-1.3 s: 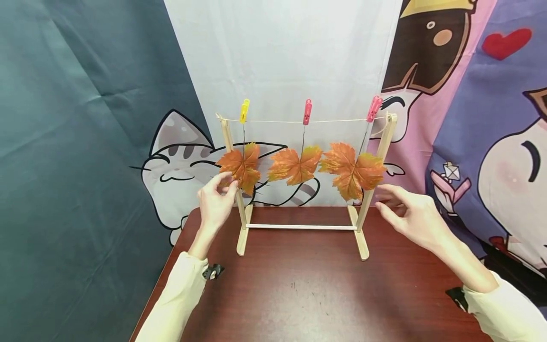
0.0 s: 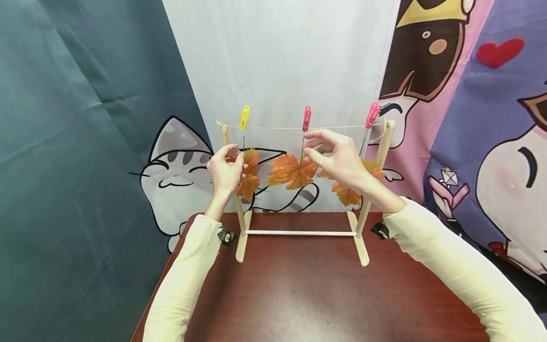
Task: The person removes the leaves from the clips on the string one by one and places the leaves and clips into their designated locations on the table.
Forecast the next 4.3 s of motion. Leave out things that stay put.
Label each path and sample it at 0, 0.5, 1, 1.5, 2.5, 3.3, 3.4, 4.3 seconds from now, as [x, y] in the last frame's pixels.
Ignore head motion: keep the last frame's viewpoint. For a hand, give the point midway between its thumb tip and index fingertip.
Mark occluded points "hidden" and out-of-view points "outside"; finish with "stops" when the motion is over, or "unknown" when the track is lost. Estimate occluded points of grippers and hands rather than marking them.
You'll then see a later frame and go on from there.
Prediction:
right hand: [302, 144] [274, 127] [260, 118] [250, 111] [242, 110] [242, 111] [242, 111] [243, 106]

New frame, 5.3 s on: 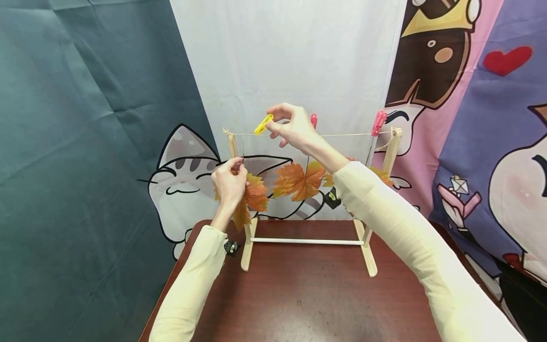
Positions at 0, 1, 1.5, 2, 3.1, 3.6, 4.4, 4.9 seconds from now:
yellow clothespin: [263, 124] [280, 141] [295, 154] [310, 172] [339, 200] [348, 216] [354, 236] [357, 248]
orange maple leaf: [244, 196] [240, 211] [239, 221] [236, 232] [232, 250] [233, 260] [232, 271] [233, 279]
left hand: [240, 161] [238, 175] [240, 186] [241, 197] [241, 219] [243, 229] [246, 240] [247, 249]
right hand: [264, 118] [286, 137] [301, 153] [318, 171] [346, 202] [355, 219] [362, 240] [364, 253]

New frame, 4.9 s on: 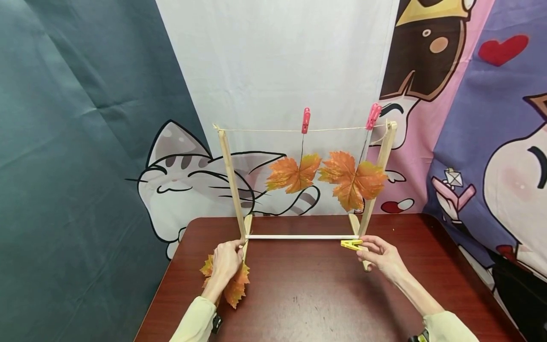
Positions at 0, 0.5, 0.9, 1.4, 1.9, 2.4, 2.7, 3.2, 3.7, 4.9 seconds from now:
yellow clothespin: [352, 244] [353, 255] [354, 262] [353, 268] [352, 272] [352, 275] [353, 276] [353, 279] stops
orange maple leaf: [227, 278] [228, 284] [228, 289] [227, 293] [224, 294] [223, 294] stops
left hand: [241, 247] [243, 254] [244, 258] [246, 262] [248, 267] [250, 269] [250, 271] [251, 276] [251, 278] [251, 273]
right hand: [359, 248] [360, 258] [361, 265] [360, 271] [358, 275] [358, 278] [358, 279] [358, 281] [358, 282] [359, 276]

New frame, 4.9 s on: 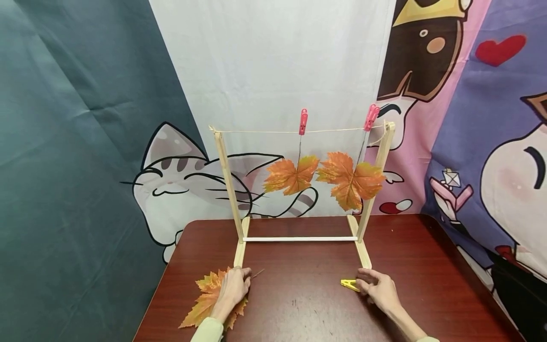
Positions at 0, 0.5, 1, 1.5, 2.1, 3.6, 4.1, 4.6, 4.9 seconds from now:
orange maple leaf: [215, 300] [228, 311] stops
left hand: [249, 276] [264, 233] [274, 198] [286, 171] [292, 157] [299, 153] stops
right hand: [358, 278] [347, 246] [341, 211] [335, 174] [325, 135] [303, 111] stops

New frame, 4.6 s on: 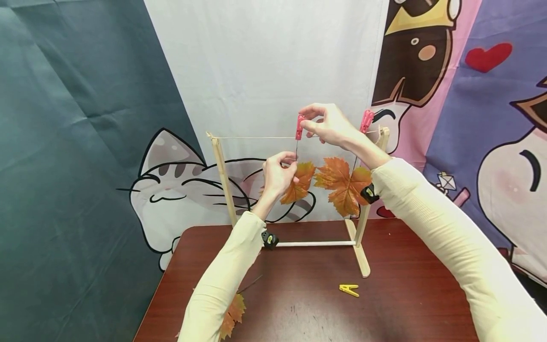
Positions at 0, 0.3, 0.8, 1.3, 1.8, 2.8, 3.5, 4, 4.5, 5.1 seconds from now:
pink clothespin: [299, 127] [300, 127] [299, 123] [300, 120] [304, 116] [320, 125] [332, 143] [340, 160] [346, 181] [350, 208]
orange maple leaf: [294, 181] [294, 181] [293, 180] [292, 181] [290, 185] [278, 200] [265, 213] [254, 224] [245, 237] [234, 256]
left hand: [297, 159] [297, 159] [297, 157] [296, 158] [293, 159] [275, 171] [263, 183] [254, 195] [247, 206] [241, 221]
right hand: [299, 118] [300, 118] [300, 115] [301, 112] [304, 105] [324, 116] [338, 137] [349, 159] [355, 182] [361, 211]

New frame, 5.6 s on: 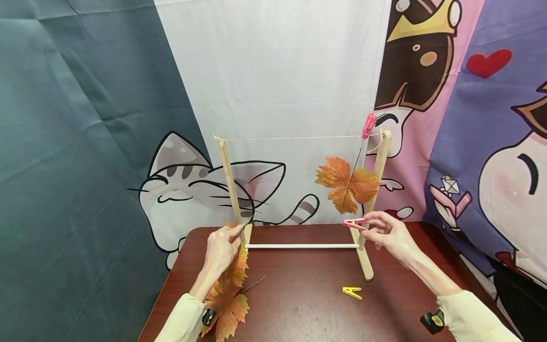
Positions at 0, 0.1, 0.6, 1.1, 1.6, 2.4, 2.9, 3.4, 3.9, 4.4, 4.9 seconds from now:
pink clothespin: [355, 223] [355, 226] [355, 239] [355, 252] [356, 265] [352, 285] [351, 291] [350, 295] [348, 298] stops
orange maple leaf: [232, 268] [231, 270] [226, 281] [222, 293] [220, 301] [219, 305] [219, 306] stops
left hand: [240, 232] [240, 234] [236, 245] [234, 255] [233, 263] [233, 272] [236, 275] [239, 279] [240, 282] [240, 285] [241, 289]
right hand: [364, 227] [364, 231] [365, 244] [364, 257] [364, 270] [359, 291] [358, 295] [356, 298] [354, 301] stops

